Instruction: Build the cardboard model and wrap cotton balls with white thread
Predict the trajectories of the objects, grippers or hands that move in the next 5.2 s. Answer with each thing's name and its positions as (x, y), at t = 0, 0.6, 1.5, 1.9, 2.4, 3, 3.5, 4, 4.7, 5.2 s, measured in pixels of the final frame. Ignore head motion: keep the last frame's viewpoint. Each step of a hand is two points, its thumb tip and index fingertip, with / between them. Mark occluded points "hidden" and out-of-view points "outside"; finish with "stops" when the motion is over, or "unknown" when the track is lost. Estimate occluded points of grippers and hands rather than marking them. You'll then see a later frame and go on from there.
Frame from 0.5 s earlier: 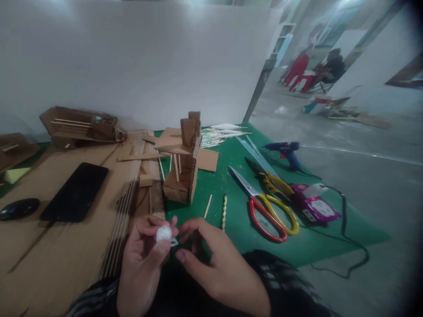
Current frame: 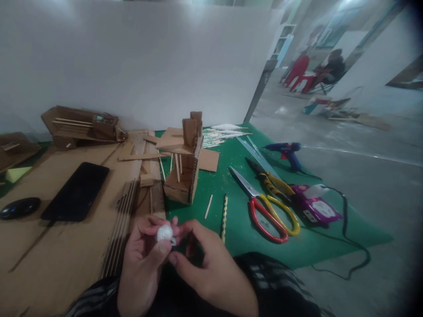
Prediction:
small white thread-wrapped cotton ball: (165, 233) (163, 231) (160, 232) (166, 238) (191, 272) (186, 249) (175, 241) (193, 257) (186, 245) (177, 235)
left hand: (168, 235)/(158, 232) (166, 232)/(156, 233) (161, 233)/(152, 231) (172, 241)/(160, 240) (202, 288)/(186, 272) (187, 256)/(189, 244) (177, 243)/(175, 231) (198, 265)/(198, 250) (188, 248)/(189, 238) (175, 229)/(180, 226)
right hand: (174, 254)/(174, 239) (198, 235)/(191, 238) (202, 230)/(200, 230) (181, 293)/outside (205, 271)/(203, 294) (192, 227)/(191, 242) (190, 253)/(188, 269) (209, 276)/(214, 298) (208, 212)/(208, 222) (211, 204)/(210, 210)

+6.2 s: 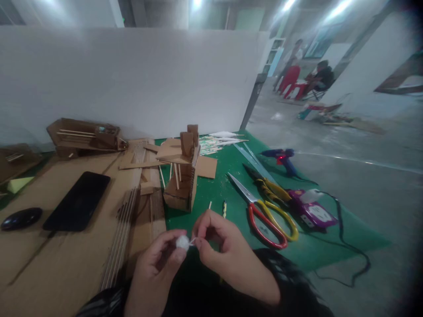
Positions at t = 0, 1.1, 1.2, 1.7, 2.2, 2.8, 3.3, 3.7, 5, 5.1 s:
small white thread-wrapped cotton ball: (182, 243) (175, 240) (169, 234) (157, 233) (174, 247) (182, 257) (186, 262) (188, 260) (179, 253) (180, 253)
left hand: (183, 243)/(182, 233) (178, 244)/(174, 234) (170, 235)/(168, 226) (152, 231)/(162, 228) (173, 251)/(170, 238) (179, 260)/(180, 249) (187, 267)/(186, 254) (190, 264)/(182, 239) (179, 258)/(177, 243) (179, 258)/(175, 246)
right hand: (194, 243)/(201, 240) (196, 240)/(196, 245) (195, 244)/(193, 250) (179, 285)/(183, 299) (176, 261)/(178, 265) (181, 268)/(164, 239) (188, 244)/(181, 253) (190, 238)/(184, 244) (188, 256)/(182, 269) (189, 263)/(186, 277)

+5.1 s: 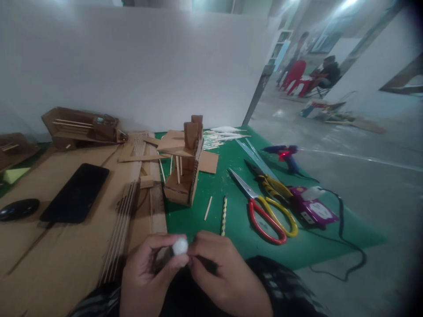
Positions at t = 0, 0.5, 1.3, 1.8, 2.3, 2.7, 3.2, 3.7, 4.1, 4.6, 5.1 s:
small white thread-wrapped cotton ball: (180, 247) (190, 267) (188, 257) (202, 236) (211, 221) (211, 221) (195, 243) (195, 253) (201, 243) (190, 237) (182, 234)
left hand: (180, 252)/(175, 240) (196, 280)/(183, 271) (188, 262)/(195, 244) (176, 249)/(184, 249) (177, 248)/(181, 246) (184, 247)/(186, 242) (190, 237)/(186, 232) (175, 241)/(177, 235) (179, 251)/(184, 247) (182, 245)/(186, 233) (178, 239)/(179, 228)
right hand: (190, 257)/(187, 271) (207, 284)/(201, 297) (193, 236)/(185, 240) (191, 230)/(186, 234) (230, 212)/(220, 202) (213, 223)/(208, 220) (198, 251)/(184, 239) (199, 263)/(182, 244) (203, 252)/(189, 235) (186, 249)/(186, 229) (186, 245)/(181, 223)

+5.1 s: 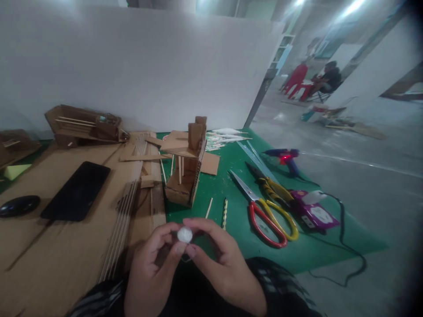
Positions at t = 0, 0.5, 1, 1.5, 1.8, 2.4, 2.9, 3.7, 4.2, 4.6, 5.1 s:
small white thread-wrapped cotton ball: (184, 235) (191, 234) (195, 268) (198, 244) (193, 263) (200, 287) (197, 288) (195, 252) (192, 242) (192, 243) (187, 236)
left hand: (179, 239)/(180, 229) (179, 250)/(180, 241) (178, 261)/(184, 268) (173, 275)/(181, 291) (172, 269)/(178, 283) (183, 262)/(194, 276) (181, 276)/(195, 287) (186, 252)/(203, 239) (186, 246)/(197, 233) (186, 246)/(196, 233) (183, 239)/(186, 230)
right hand: (188, 246)/(183, 224) (191, 238)/(185, 228) (197, 272)/(187, 265) (199, 240)/(191, 240) (192, 264)/(186, 261) (205, 287)/(196, 282) (192, 293)/(193, 293) (194, 249)/(193, 252) (192, 258)/(194, 240) (192, 238)/(190, 250) (187, 249)/(190, 229)

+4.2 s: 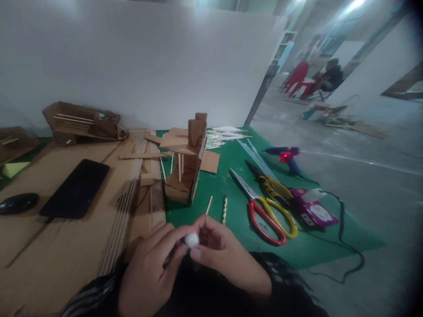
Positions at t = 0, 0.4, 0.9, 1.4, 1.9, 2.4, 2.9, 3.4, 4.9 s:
left hand: (185, 243)/(197, 230) (186, 244)/(195, 231) (182, 236)/(186, 227) (182, 239)/(190, 228) (182, 238)/(190, 224) (183, 241)/(191, 227) (181, 243)/(189, 227) (182, 244)/(190, 229) (178, 247)/(176, 231)
right hand: (192, 255)/(193, 237) (191, 236)/(189, 248) (186, 247)/(190, 227) (189, 235)/(187, 233) (189, 234)/(183, 241) (185, 242)/(186, 237) (184, 246)/(185, 234) (187, 237)/(184, 250) (190, 250)/(183, 234)

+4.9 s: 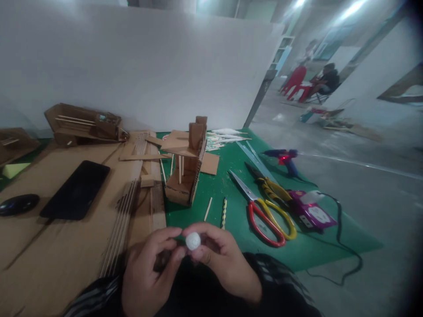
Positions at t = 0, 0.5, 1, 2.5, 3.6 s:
small white thread-wrapped cotton ball: (193, 240) (190, 240) (189, 236) (189, 237) (224, 206)
left hand: (178, 248)/(177, 232) (179, 248)/(180, 247) (178, 241)/(183, 243) (180, 245)/(185, 243) (180, 247)/(183, 232)
right hand: (191, 250)/(184, 235) (187, 247)/(183, 231) (188, 242)/(185, 230) (185, 243)/(186, 233) (230, 203)/(219, 220)

